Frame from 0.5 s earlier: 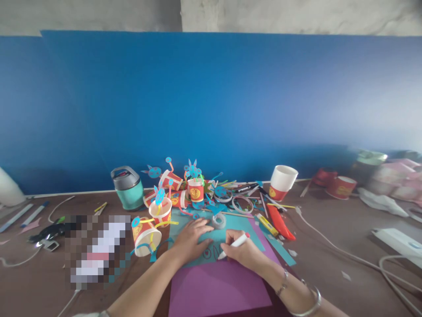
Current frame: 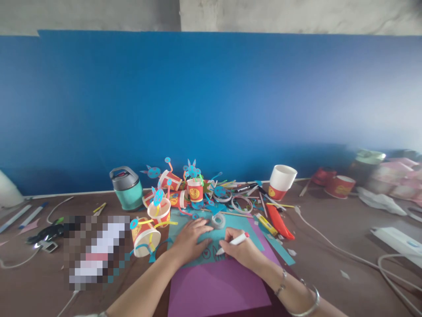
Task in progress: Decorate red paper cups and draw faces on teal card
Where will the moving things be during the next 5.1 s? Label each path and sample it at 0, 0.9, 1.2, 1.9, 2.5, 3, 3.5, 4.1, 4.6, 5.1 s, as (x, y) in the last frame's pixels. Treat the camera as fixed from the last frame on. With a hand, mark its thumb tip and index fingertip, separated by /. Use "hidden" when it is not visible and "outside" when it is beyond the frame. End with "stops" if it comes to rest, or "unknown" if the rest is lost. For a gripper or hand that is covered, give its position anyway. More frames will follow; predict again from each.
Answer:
white marker pen: (233, 244) (233, 244) (233, 245) (233, 245) (232, 245) (233, 245) (241, 228) (239, 230) (241, 245) (239, 247)
left hand: (210, 241)/(213, 230) (209, 241)/(213, 230) (210, 241)/(213, 230) (209, 241)/(213, 230) (209, 241)/(213, 230) (209, 241)/(213, 230) (212, 249)/(214, 254) (215, 282)/(221, 263) (220, 280)/(219, 268) (219, 281)/(220, 267)
right hand: (221, 242)/(229, 247) (224, 243)/(230, 247) (223, 244)/(229, 247) (223, 245)/(230, 248) (223, 244)/(229, 248) (222, 244)/(229, 248) (231, 223)/(238, 231) (228, 225)/(236, 233) (229, 241)/(237, 246) (229, 245)/(235, 249)

